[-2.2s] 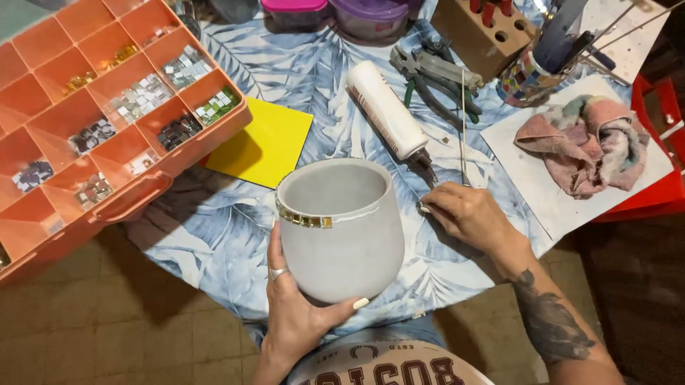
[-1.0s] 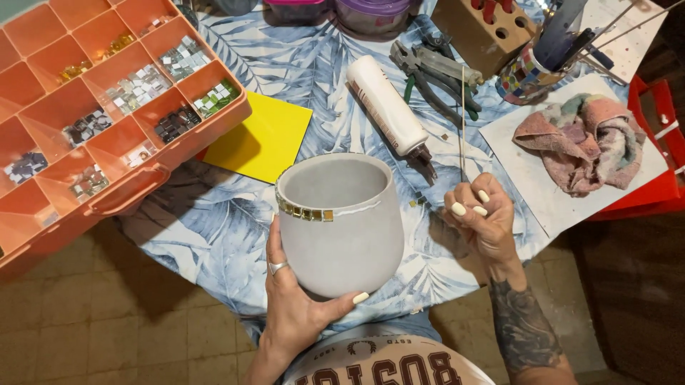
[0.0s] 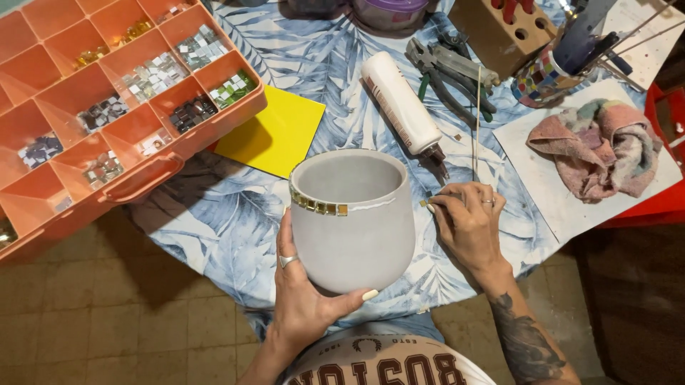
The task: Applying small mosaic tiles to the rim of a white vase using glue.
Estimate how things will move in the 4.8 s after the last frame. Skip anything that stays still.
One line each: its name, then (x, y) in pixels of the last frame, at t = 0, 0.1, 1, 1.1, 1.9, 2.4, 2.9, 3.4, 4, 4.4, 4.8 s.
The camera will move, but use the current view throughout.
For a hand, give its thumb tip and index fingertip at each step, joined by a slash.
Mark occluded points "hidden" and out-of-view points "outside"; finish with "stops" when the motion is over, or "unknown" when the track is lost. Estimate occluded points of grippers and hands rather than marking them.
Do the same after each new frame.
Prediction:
small gold mosaic tile: (425, 202) (429, 200) (340, 218) (339, 219) (340, 223) stops
right hand: (433, 204)/(437, 203) (437, 203)/(440, 201) (362, 218)/(365, 204) (363, 217)/(360, 198) (363, 218)/(353, 207) stops

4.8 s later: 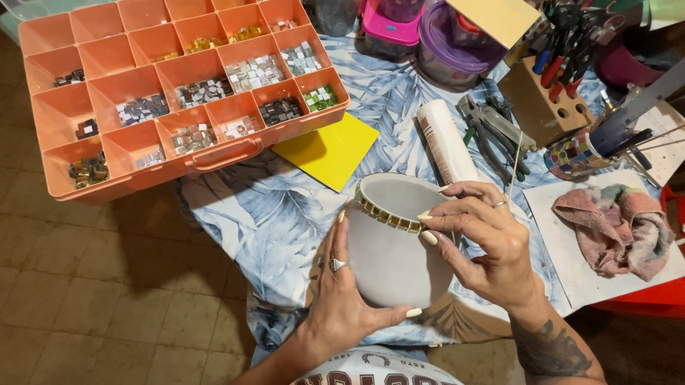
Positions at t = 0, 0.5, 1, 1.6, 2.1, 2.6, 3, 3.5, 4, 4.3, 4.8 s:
small gold mosaic tile: hidden hidden hidden hidden hidden hidden hidden hidden (458, 240) (478, 231) (437, 233)
right hand: (437, 230)/(428, 222) (437, 231)/(427, 222) (436, 230)/(427, 221) (480, 241)/(475, 207) (440, 257)/(438, 246) (476, 254)/(475, 240) (454, 241)/(463, 237) (471, 242)/(469, 241) (458, 245)/(463, 243) (479, 237)/(487, 235) (437, 240)/(452, 231)

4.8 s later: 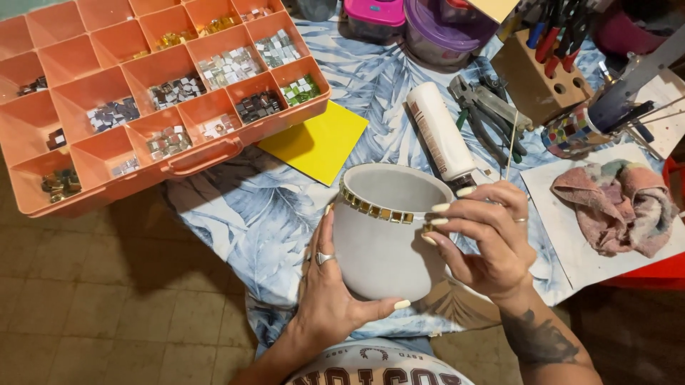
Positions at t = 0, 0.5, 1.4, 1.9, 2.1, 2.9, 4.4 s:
small gold mosaic tile: (427, 227) (420, 217) (411, 221) stops
right hand: (427, 234)/(442, 223) (423, 224)/(438, 213) (428, 223)/(423, 211) stops

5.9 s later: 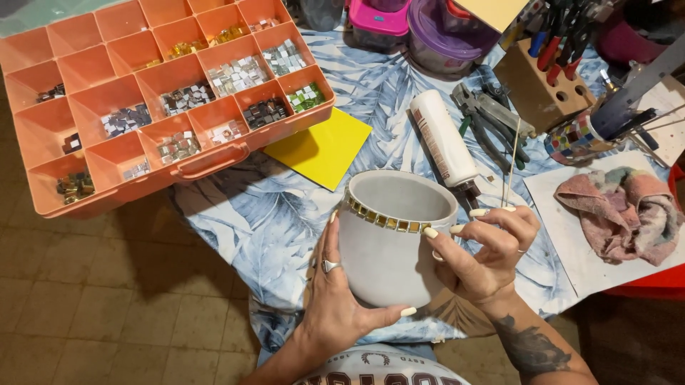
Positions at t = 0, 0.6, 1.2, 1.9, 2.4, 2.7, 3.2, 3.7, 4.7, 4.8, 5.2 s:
small gold mosaic tile: (414, 227) (413, 225) (397, 220) (400, 222) (399, 220) (399, 222) (399, 224) (398, 222) (387, 219) stops
small gold mosaic tile: (425, 227) (425, 226) (409, 222) (411, 224) (411, 223) (411, 224) (411, 226) (409, 223) (399, 222) stops
small gold mosaic tile: hidden hidden hidden hidden hidden hidden hidden (436, 232) (412, 223) stops
left hand: (405, 312)/(331, 217) (405, 312)/(333, 217) (391, 303)/(330, 206) (390, 307)/(331, 209) (392, 304)/(332, 207) (393, 302)/(330, 205) (390, 305)/(331, 207) stops
right hand: (432, 242)/(429, 233) (438, 239)/(441, 236) (483, 236)/(483, 223) (460, 230)/(469, 229) (458, 245)/(458, 244) (463, 242)/(463, 239) (450, 245)/(453, 242) (436, 237)/(452, 225) (428, 227)/(424, 209) stops

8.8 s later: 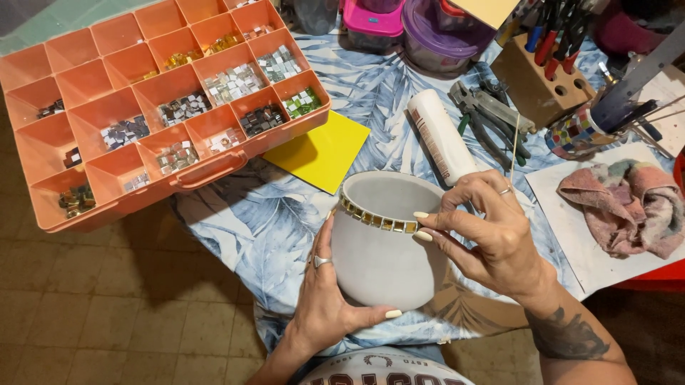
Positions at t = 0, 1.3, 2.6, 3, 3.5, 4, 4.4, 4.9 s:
small gold mosaic tile: (387, 224) (401, 224) (406, 221) stops
small gold mosaic tile: (399, 226) (413, 225) (417, 222) stops
small gold mosaic tile: (411, 227) (425, 225) (428, 222) stops
thin wooden skewer: (514, 157) (514, 157) (603, 205) (552, 292) (538, 297) (536, 303) (534, 296) (536, 288)
right hand: (423, 233)/(422, 216) (442, 237)/(441, 201) (624, 191)/(602, 196) (520, 285)/(490, 263) (482, 271)/(465, 251) (472, 273)/(458, 252) (464, 265)/(454, 248) (468, 260)/(455, 247)

